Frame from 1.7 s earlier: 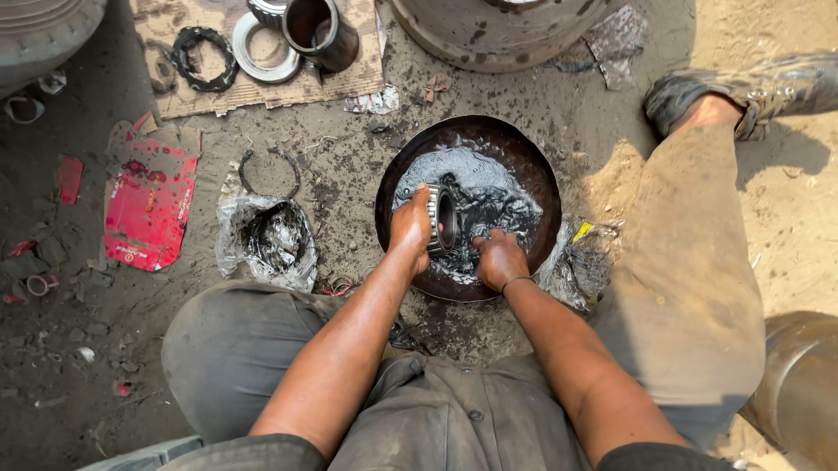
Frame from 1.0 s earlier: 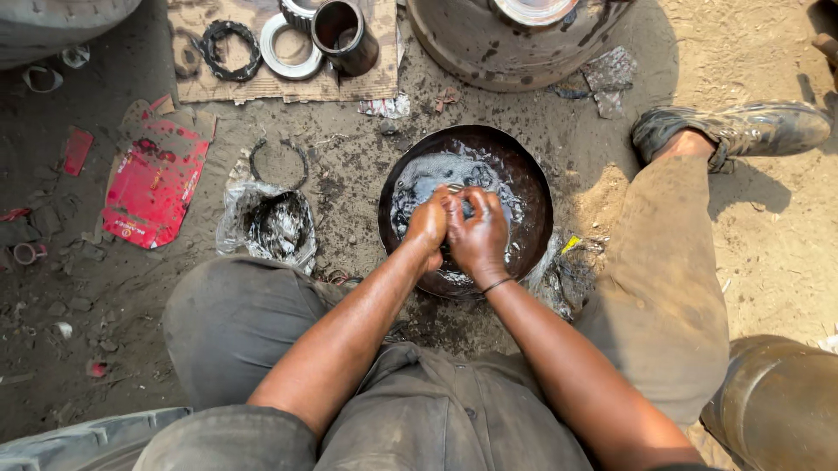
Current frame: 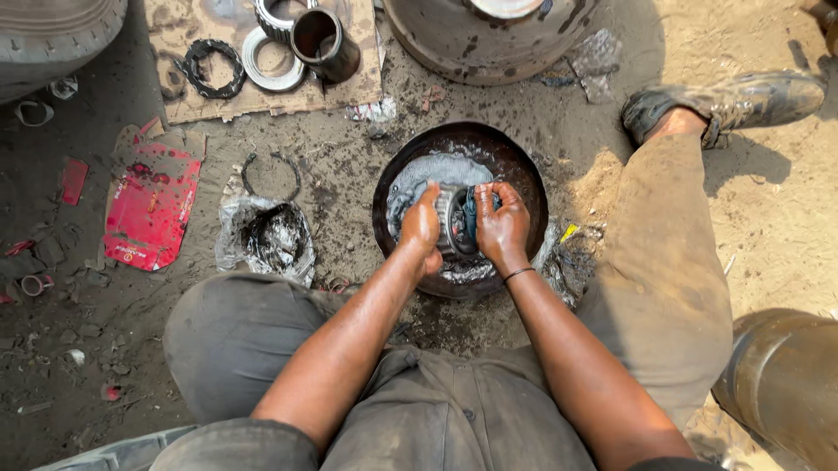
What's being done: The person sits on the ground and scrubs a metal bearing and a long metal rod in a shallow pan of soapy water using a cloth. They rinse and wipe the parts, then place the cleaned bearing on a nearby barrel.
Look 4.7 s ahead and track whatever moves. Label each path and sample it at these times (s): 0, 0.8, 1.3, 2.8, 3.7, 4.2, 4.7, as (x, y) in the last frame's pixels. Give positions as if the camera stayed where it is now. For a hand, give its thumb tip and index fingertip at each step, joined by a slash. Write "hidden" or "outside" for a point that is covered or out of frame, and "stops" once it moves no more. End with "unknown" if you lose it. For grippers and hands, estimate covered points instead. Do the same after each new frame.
tapered roller bearing: (457, 220) (456, 221) (451, 227) (481, 189) (681, 316) (746, 357) (764, 343)
dark teal cloth: (475, 212) (478, 223) (481, 258) (523, 317) stops
left hand: (434, 185)/(452, 197) (450, 186)/(461, 204) (450, 246)/(440, 211) (466, 242)/(473, 212) (401, 202)/(395, 178) (421, 206)/(416, 194) (417, 219)/(411, 209)
right hand: (485, 186)/(486, 199) (483, 190)/(482, 202) (478, 198)/(470, 200) (765, 211)/(781, 191) unknown

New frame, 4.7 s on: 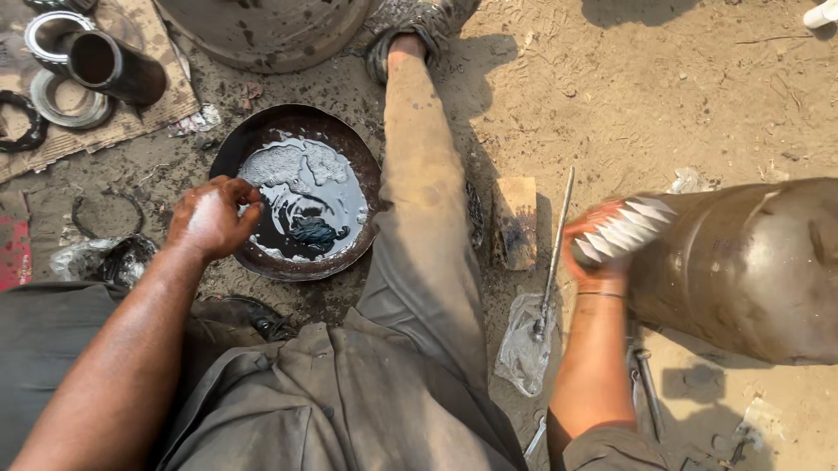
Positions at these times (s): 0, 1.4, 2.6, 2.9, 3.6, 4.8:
tapered roller bearing: (625, 229) (592, 173) (537, 231) (640, 202) (530, 257) (242, 186)
left hand: (256, 206)/(251, 200) (375, 163)/(364, 141) (268, 94)/(260, 93) (252, 140)/(244, 137) (276, 184)/(265, 176) (198, 103)/(225, 150)
right hand: (582, 242)/(581, 243) (606, 169)/(614, 155) (553, 231)/(552, 234) (651, 212)/(646, 220) (541, 254)/(542, 253) (220, 178)/(190, 210)

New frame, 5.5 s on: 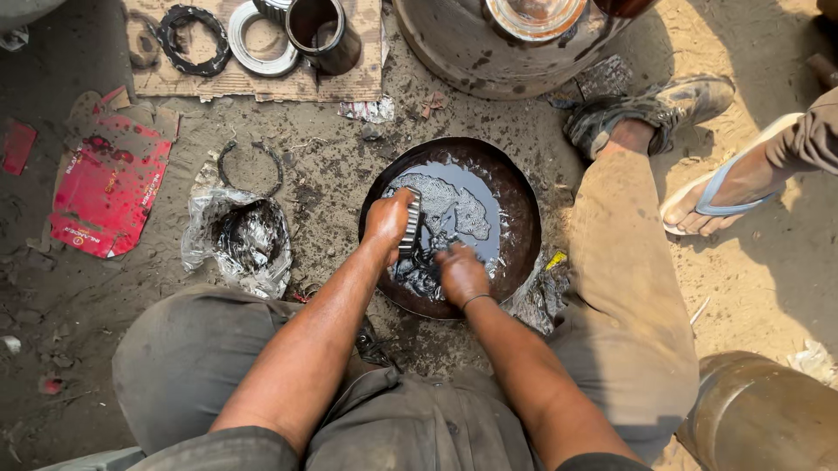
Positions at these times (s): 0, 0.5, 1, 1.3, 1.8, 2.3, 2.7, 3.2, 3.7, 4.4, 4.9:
tapered roller bearing: (409, 220) (413, 229) (442, 242) (442, 232) (438, 213) (459, 225) (473, 222) (462, 240) (456, 239) (434, 275) (438, 234)
dark teal cloth: (441, 249) (425, 233) (460, 228) (454, 271) stops
left hand: (408, 193)/(414, 208) (405, 194)/(417, 204) (440, 209)/(451, 223) (437, 202)/(447, 213) (418, 207)/(438, 202) (433, 181)/(447, 213) (428, 201)/(444, 219) (447, 233)/(430, 222) (438, 238)/(427, 225) (434, 219)/(464, 229) (438, 200)/(454, 220)
right hand: (444, 262)/(450, 244) (426, 233)/(434, 220) (472, 196)/(464, 209) (467, 229)/(449, 241) (460, 235)/(454, 237) (514, 202)/(494, 206) (515, 239)/(513, 218) (480, 247)/(495, 236) (469, 248)/(468, 246) (448, 265)/(462, 255) (484, 214)/(470, 231)

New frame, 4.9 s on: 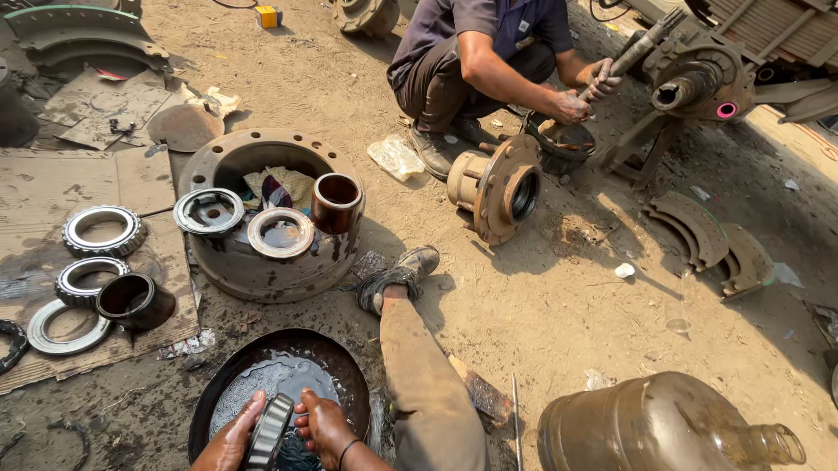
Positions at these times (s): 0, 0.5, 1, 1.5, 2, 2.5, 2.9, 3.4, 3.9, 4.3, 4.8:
tapered roller bearing: (270, 433) (272, 446) (277, 451) (270, 445) (272, 241) (286, 221) (278, 234) stops
dark teal cloth: (289, 466) (289, 466) (289, 466) (289, 466) (289, 466) (289, 466) (289, 466) (289, 466) (289, 466) (289, 466) outside
long splined metal rod: (615, 69) (615, 69) (615, 69) (615, 69) (615, 69) (615, 69) (615, 69) (438, 238) (380, 342) (242, 469) (120, 377)
left hand: (255, 391)/(277, 406) (265, 397)/(284, 415) (281, 402)/(298, 432) (285, 420)/(263, 427) (291, 275)/(285, 262) (305, 252)/(296, 230) (288, 292)/(280, 265) (289, 374)/(287, 356) (378, 408)/(392, 424) (320, 454)/outside (148, 387)/(209, 384)
right hand: (309, 394)/(301, 416) (286, 395)/(277, 414) (302, 406)/(295, 430) (320, 411)/(317, 419) (287, 429)/(287, 435) (276, 438)/(278, 442) (430, 285)/(431, 285) (428, 266)/(426, 269) (423, 427)/(405, 414) outside (232, 407)/(215, 450)

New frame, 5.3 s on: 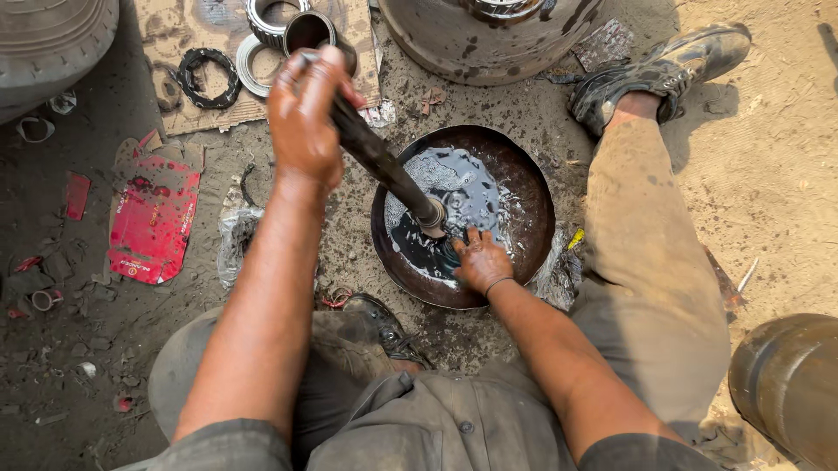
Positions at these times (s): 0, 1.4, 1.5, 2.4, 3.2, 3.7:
dark teal cloth: (453, 253) (380, 152) (360, 150) (445, 220) (419, 197) (415, 174)
long splined metal rod: (373, 154) (380, 194) (382, 194) (390, 193) (374, 168) (401, 196)
left hand: (328, 59)/(337, 79) (321, 130)/(341, 130) (321, 132)/(341, 116) (374, 143)/(375, 155) (302, 85)/(314, 94) (346, 115)/(366, 117)
right hand: (459, 268)/(460, 239) (385, 149)/(378, 134) (373, 163)/(367, 142) (440, 202)/(455, 200) (423, 177)/(415, 165) (411, 150)/(404, 148)

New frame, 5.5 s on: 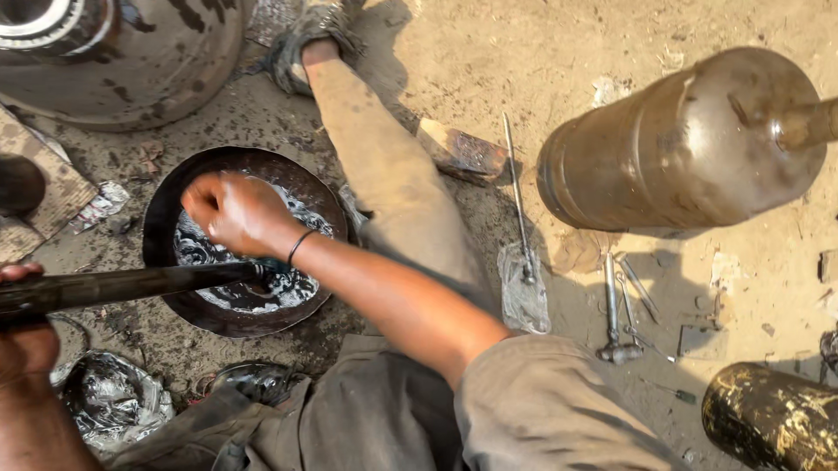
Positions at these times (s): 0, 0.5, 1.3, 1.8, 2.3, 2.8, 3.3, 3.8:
long splined metal rod: (118, 284) (115, 295) (111, 313) (112, 287) (89, 291) (84, 311) (99, 313) (97, 315)
right hand: (191, 209)/(203, 213) (507, 204)/(507, 220) (485, 230)/(486, 241) (484, 228)/(484, 228) (243, 202)/(228, 171) (67, 299)/(83, 290) (35, 304)/(47, 299) (50, 305)/(59, 305)

